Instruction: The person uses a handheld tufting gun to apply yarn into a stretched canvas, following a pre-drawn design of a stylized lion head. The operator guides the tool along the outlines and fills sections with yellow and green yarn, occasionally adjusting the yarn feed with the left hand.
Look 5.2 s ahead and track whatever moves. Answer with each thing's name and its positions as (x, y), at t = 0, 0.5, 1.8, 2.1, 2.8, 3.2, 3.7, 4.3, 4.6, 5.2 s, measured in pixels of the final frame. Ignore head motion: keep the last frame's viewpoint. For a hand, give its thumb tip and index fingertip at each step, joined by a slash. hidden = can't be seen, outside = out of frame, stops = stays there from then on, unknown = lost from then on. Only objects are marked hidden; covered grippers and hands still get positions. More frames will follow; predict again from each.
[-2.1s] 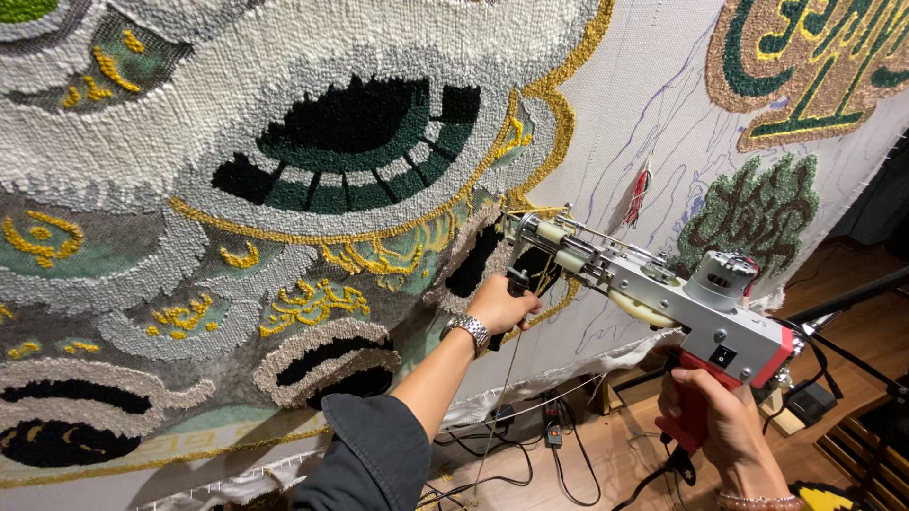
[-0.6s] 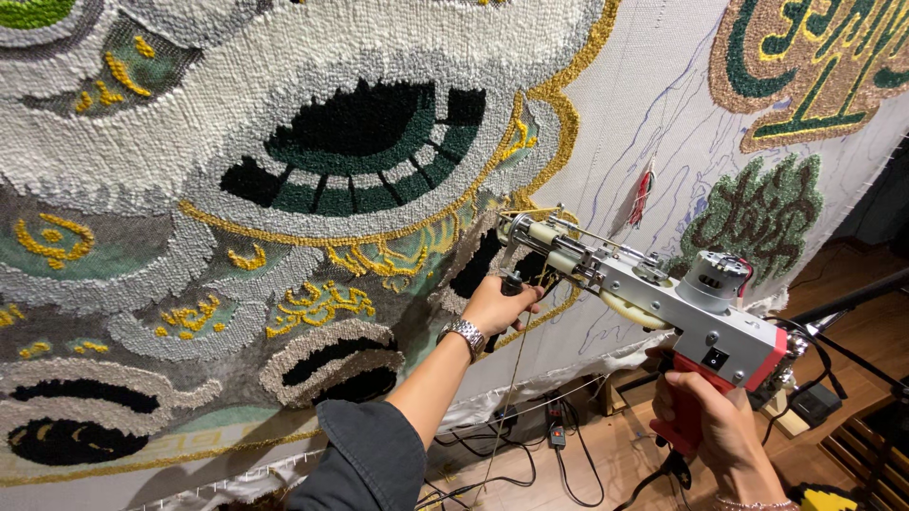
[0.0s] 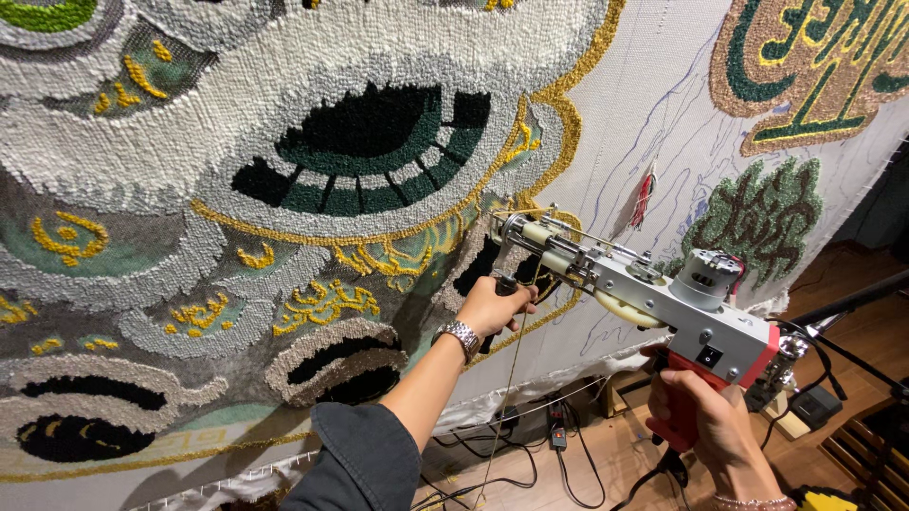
silver and red tufting gun: (658, 302) (649, 292) (656, 298) (654, 290) (614, 267) (581, 261) (583, 257) (582, 263) (571, 263) (570, 263)
left hand: (531, 291)/(530, 301) (522, 293)/(521, 302) (537, 293)/(528, 307) (538, 287)/(530, 299) (521, 264)/(513, 270) (511, 248)/(505, 256) (505, 249)/(497, 249) (504, 251)/(490, 256) (505, 246)/(496, 242) (505, 241)/(500, 235)
right hand: (670, 371)/(663, 371) (661, 362)/(649, 352) (671, 370)/(664, 368) (670, 364)/(668, 365) (639, 333)/(643, 311) (602, 315)/(606, 304) (590, 318)/(585, 329) (576, 329)/(562, 325) (578, 329)/(574, 331) (583, 327)/(586, 336)

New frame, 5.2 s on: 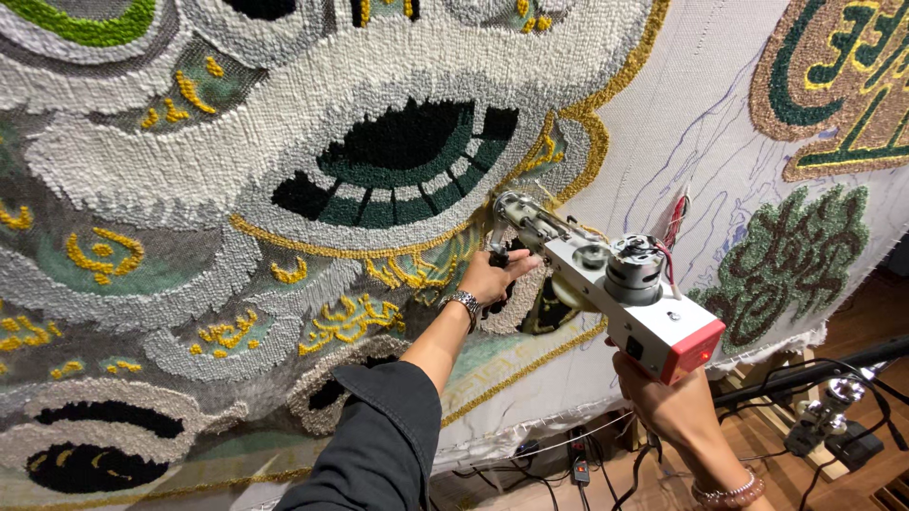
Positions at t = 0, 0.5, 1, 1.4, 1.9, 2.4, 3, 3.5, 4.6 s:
silver and red tufting gun: (604, 288) (672, 311) (726, 364) (696, 394) (640, 430) (626, 468) (615, 477) (609, 481) (624, 398)
left hand: (534, 262)/(528, 255) (557, 295)/(562, 285) (592, 336)/(600, 337) (578, 358)/(573, 363) (526, 410)/(531, 406) (510, 448)/(508, 451) (504, 461)/(499, 466) (493, 470)/(489, 474) (506, 394)/(496, 402)
right hand: (620, 358)/(622, 366) (688, 392)/(664, 365) (746, 459)/(706, 428) (708, 463)/(679, 457) (663, 491)/(667, 490) outside outside outside (646, 456)/(639, 466)

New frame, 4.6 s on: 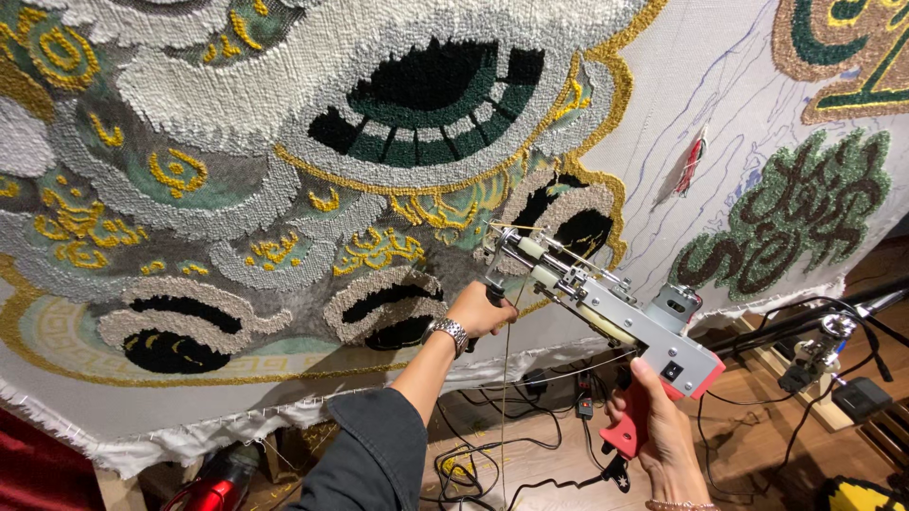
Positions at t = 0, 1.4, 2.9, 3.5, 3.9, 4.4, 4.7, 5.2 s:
silver and red tufting gun: (622, 318) (614, 326) (613, 316) (605, 304) (597, 288) (562, 279) (558, 272) (555, 270)
left hand: (515, 313)/(506, 320) (527, 317)/(517, 293) (515, 303)/(512, 311) (515, 290)/(502, 295) (511, 277)/(498, 285) (493, 261)/(489, 269) (487, 250)/(482, 265) (490, 246)/(477, 263)
right hand: (637, 365)/(630, 376) (638, 381)/(636, 380) (617, 370)/(607, 369) (608, 355)/(597, 357) (596, 337)/(590, 339) (549, 322)/(555, 330) (541, 323)/(539, 330) (540, 318)/(542, 330)

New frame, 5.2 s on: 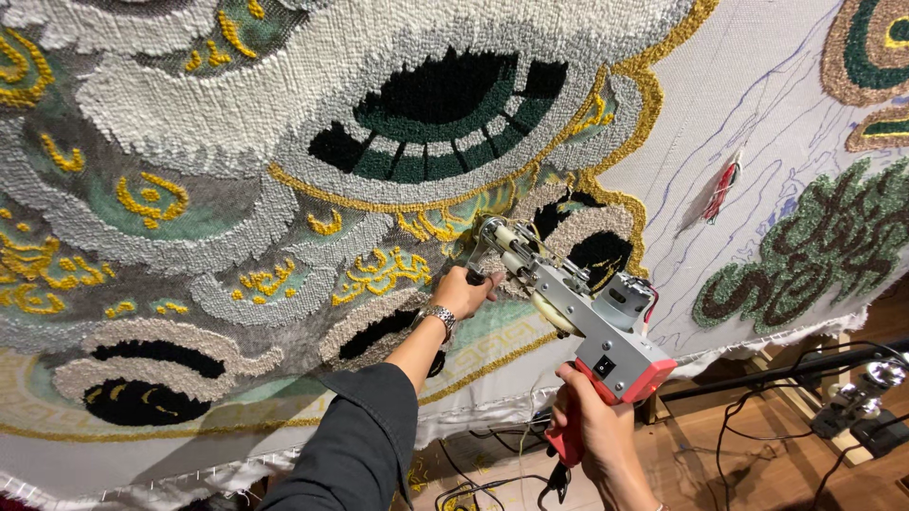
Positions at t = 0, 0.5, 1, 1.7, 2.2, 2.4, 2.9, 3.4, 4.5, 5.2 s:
silver and red tufting gun: (575, 308) (579, 307) (585, 307) (661, 344) (677, 350) (671, 353) (655, 362) (643, 354) (656, 351) (667, 328)
left hand: (501, 277)/(486, 295) (505, 273)/(492, 296) (513, 271)/(496, 287) (558, 313)/(557, 312) (497, 264)/(511, 268) (484, 254)/(499, 255) (544, 344)/(534, 331) (547, 337)/(542, 341) (559, 332)/(546, 336) (562, 303)/(551, 309)
right hand: (564, 368)/(566, 381) (567, 365)/(566, 373) (576, 368)/(584, 391) (677, 420)/(666, 409) (689, 431)/(693, 445) (682, 432)/(682, 457) (668, 440)/(646, 428) (656, 431)/(632, 418) (668, 433)/(640, 415) (678, 406)/(659, 403)

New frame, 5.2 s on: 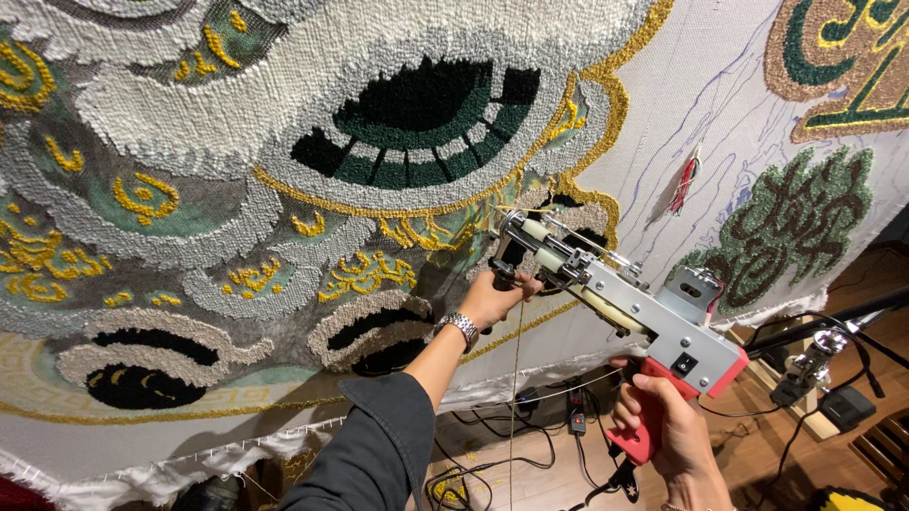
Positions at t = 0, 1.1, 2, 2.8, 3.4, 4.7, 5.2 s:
silver and red tufting gun: (632, 305) (634, 304) (628, 299) (635, 300) (602, 272) (572, 260) (607, 266)
left hand: (537, 285)/(528, 292) (540, 287)/(531, 293) (539, 283)/(528, 290) (541, 283)/(533, 288) (526, 259)/(512, 272) (512, 231)/(508, 238) (520, 253)/(527, 248)
right hand: (641, 375)/(626, 375) (645, 375)/(621, 363) (637, 367)/(615, 355) (648, 370)/(626, 363) (606, 335)/(609, 338) (580, 320)/(581, 319) (627, 338)/(629, 323)

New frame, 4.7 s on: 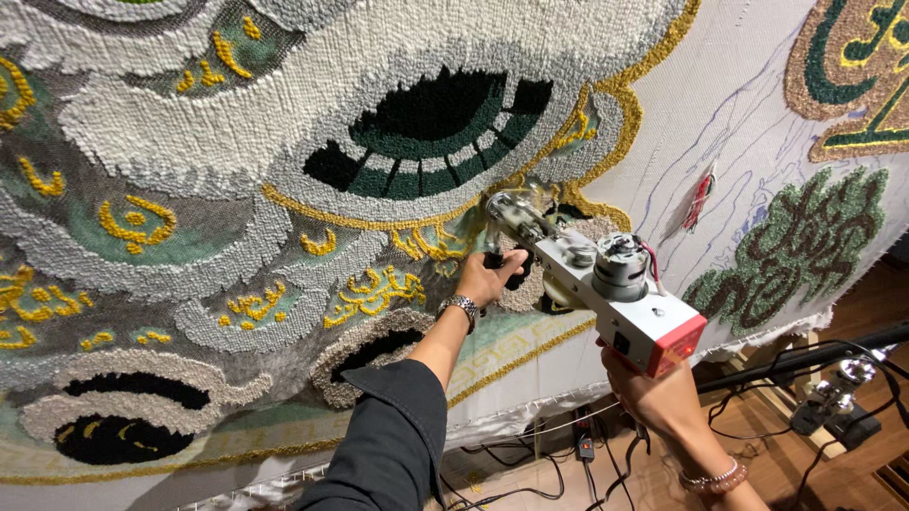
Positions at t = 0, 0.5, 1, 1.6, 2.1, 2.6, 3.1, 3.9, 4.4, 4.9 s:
silver and red tufting gun: (589, 288) (628, 295) (695, 320) (697, 323) (705, 318) (677, 316) (657, 303) (597, 286) stops
left hand: (522, 257)/(517, 264) (535, 282)/(540, 275) (573, 307)/(577, 309) (575, 309)/(571, 317) (576, 295)/(575, 300) (568, 308)/(562, 315) (552, 302)/(553, 305) (529, 257)/(526, 256) (526, 257)/(525, 260) (529, 262)/(529, 266)
right hand: (607, 356)/(605, 353) (654, 373)/(654, 355) (722, 404)/(704, 395) (715, 404)/(695, 388) (722, 402)/(689, 372) (700, 397)/(686, 391) (680, 375)/(675, 380) (618, 354)/(612, 355) (623, 355)/(630, 330) (628, 365)/(634, 335)

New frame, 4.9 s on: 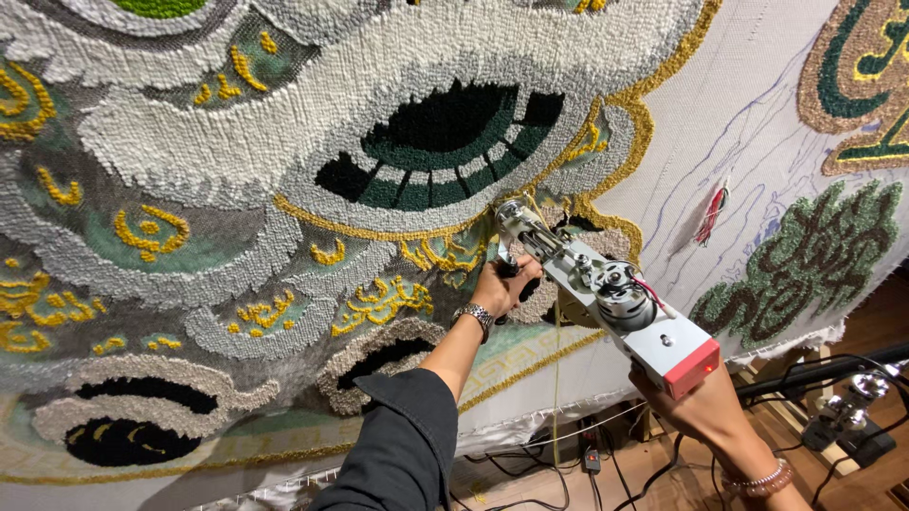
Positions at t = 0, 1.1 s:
silver and red tufting gun: (599, 291) (727, 315)
left hand: (537, 269)/(536, 273) (575, 289)/(565, 301)
right hand: (635, 376)/(642, 347) (746, 404)/(706, 364)

